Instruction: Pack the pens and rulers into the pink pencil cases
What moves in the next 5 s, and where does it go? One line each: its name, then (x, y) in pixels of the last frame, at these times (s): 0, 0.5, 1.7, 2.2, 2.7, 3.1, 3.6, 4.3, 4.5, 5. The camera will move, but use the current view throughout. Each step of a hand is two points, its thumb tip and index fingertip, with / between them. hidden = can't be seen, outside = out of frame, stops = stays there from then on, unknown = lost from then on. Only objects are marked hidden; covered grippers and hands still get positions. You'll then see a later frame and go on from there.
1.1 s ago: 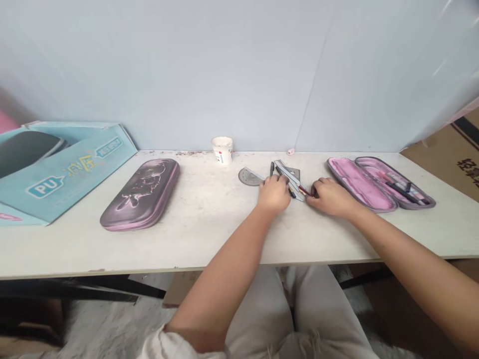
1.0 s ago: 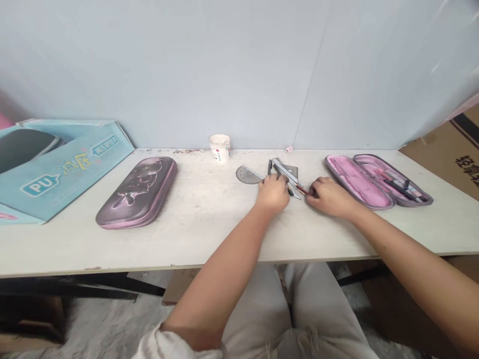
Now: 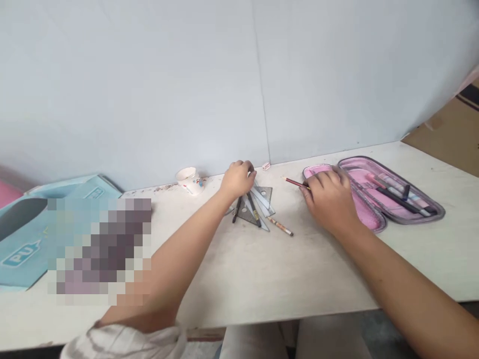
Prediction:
red pencil: (298, 184) (304, 177) (283, 206) (275, 207) (270, 212) (271, 203) (270, 205) (269, 206) (275, 214) (272, 213)
small pink and white pencil sharpener: (266, 167) (274, 158) (265, 201) (261, 207) (259, 208) (258, 203) (259, 206) (258, 206) (266, 208) (263, 208)
left hand: (255, 173)/(253, 173) (275, 160)/(272, 160) (272, 202)/(271, 198) (266, 209)/(267, 210) (262, 214)/(264, 210) (264, 204)/(263, 205) (267, 206)/(265, 207) (266, 206)/(264, 206) (271, 213)/(272, 210) (270, 211)/(269, 208)
right hand: (304, 190)/(305, 187) (312, 182)/(308, 183) (291, 210)/(292, 208) (291, 210)/(283, 206) (275, 211)/(285, 220) (278, 210)/(277, 210) (274, 208)/(277, 214) (276, 212)/(277, 213) (274, 210)/(280, 224) (276, 209)/(280, 222)

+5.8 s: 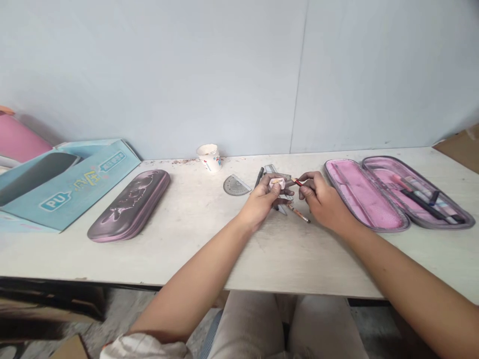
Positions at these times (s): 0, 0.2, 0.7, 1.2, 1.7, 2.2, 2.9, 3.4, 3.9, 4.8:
red pencil: (301, 183) (300, 183) (301, 184) (312, 197) (367, 202) (354, 201) (314, 194) (321, 208) (322, 209) (340, 205)
small pink and white pencil sharpener: (277, 183) (278, 184) (280, 185) (297, 195) (348, 203) (337, 201) (301, 191) (308, 202) (309, 204) (297, 190)
left hand: (285, 183)/(284, 182) (287, 185)/(286, 183) (290, 190)/(289, 184) (306, 202)/(304, 195) (367, 212)/(354, 202) (353, 205)/(342, 199) (309, 196)/(307, 196) (315, 208)/(315, 205) (318, 206)/(314, 204) (308, 192)/(304, 188)
right hand: (304, 188)/(298, 182) (304, 189)/(293, 178) (303, 190)/(297, 181) (321, 197)/(310, 195) (383, 205)/(363, 199) (364, 209)/(350, 201) (316, 195)/(320, 208) (317, 201)/(328, 218) (318, 200)/(330, 218) (334, 196)/(335, 213)

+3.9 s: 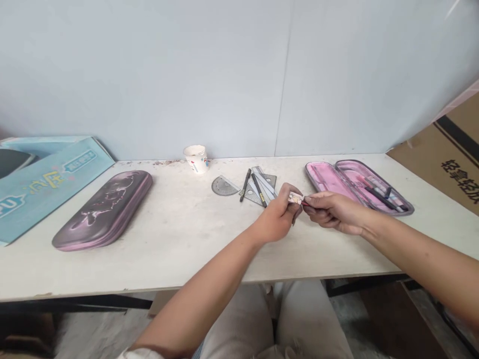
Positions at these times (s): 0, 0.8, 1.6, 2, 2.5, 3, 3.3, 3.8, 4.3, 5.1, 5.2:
red pencil: (306, 202) (321, 199) (399, 188) (374, 179) hidden hidden hidden hidden hidden hidden hidden
small pink and white pencil sharpener: (296, 198) (285, 187) (381, 177) (349, 174) (222, 180) (127, 193) (118, 167) (159, 176) (165, 186) (153, 184) (169, 181)
white paper cup: (196, 159) (196, 159) (196, 159) (196, 159) (196, 159) (196, 159) (182, 176) (183, 191) (187, 192) (192, 163) (191, 155)
left hand: (303, 200)/(300, 199) (295, 188)/(291, 185) (397, 178)/(385, 177) (363, 175)/(352, 176) (229, 182)/(230, 182) (136, 194)/(143, 195) (123, 170)/(132, 170) (155, 186)/(161, 179) (159, 188)/(165, 184) (153, 191)/(165, 176) (170, 187)/(180, 173)
right hand: (303, 195)/(313, 211) (316, 191)/(317, 206) (402, 190)/(388, 174) (373, 179)/(373, 181) (262, 169)/(263, 171) (182, 167)/(201, 145) (170, 181)/(184, 154) (170, 197)/(179, 173) (169, 199)/(175, 180) (188, 165)/(190, 151) (193, 162)/(189, 155)

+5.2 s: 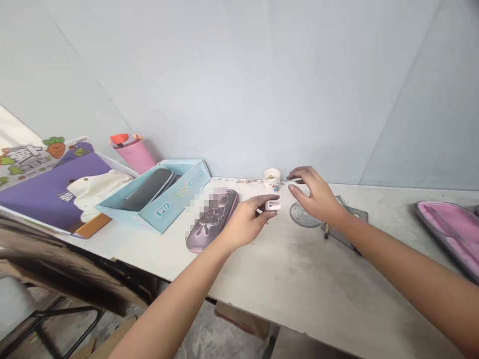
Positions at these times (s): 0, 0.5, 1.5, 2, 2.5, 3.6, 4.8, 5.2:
small pink and white pencil sharpener: (273, 205) (387, 216) (460, 227) outside outside outside hidden hidden
yellow patterned pencil: (385, 247) (385, 247) (385, 247) (385, 247) (385, 247) hidden (473, 232) outside
left hand: (277, 212)/(280, 198) (394, 225)/(396, 207) (470, 235)/(473, 217) outside outside outside (471, 244)/(469, 237) outside
right hand: (293, 189)/(288, 180) (408, 231)/(390, 221) (471, 243)/(462, 226) outside outside outside (478, 234)/outside outside

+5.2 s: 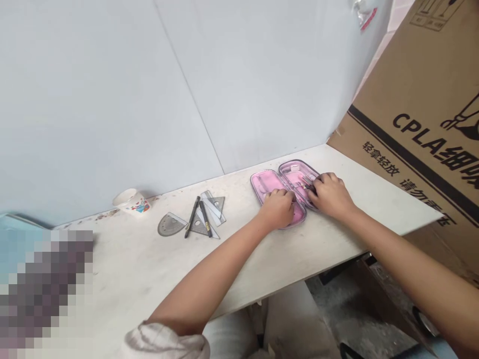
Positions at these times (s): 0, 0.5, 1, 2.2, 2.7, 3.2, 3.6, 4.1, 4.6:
yellow patterned pencil: (272, 205) (292, 205) (311, 205) stops
black pen with yellow label: (206, 218) (206, 218) (207, 220) (237, 244) (239, 224) (223, 213) (218, 207) (227, 211) (230, 218)
left hand: (291, 205)/(294, 202) (266, 212)/(269, 209) (190, 238)/(200, 232) (204, 267)/(213, 254) (204, 243)/(206, 237) unknown
right hand: (309, 190)/(313, 187) (279, 201)/(282, 198) (208, 238)/(218, 230) (249, 254)/(261, 257) (258, 231)/(260, 229) (239, 221)/(241, 218) (234, 208)/(236, 210) (243, 210)/(243, 210) (241, 216)/(240, 217)

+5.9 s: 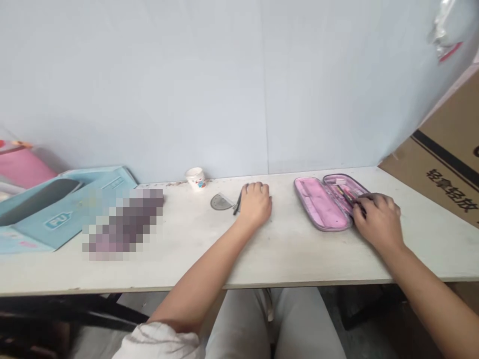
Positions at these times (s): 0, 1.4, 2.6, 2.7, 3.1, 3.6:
black capped pen: (239, 201) (347, 195) hidden hidden hidden hidden
translucent gray triangle ruler: (248, 210) (248, 210) (231, 211) (231, 209) (245, 196) (314, 194)
left hand: (272, 199)/(268, 191) (353, 217)/(348, 203) (234, 196)/(240, 197) (236, 197)/(240, 197) (248, 201)/(248, 190) (317, 205)/(311, 192)
right hand: (356, 207)/(353, 203) (358, 200)/(360, 200) (243, 217)/(245, 214) (244, 217)/(243, 217) (262, 200)/(261, 195) (318, 197)/(315, 190)

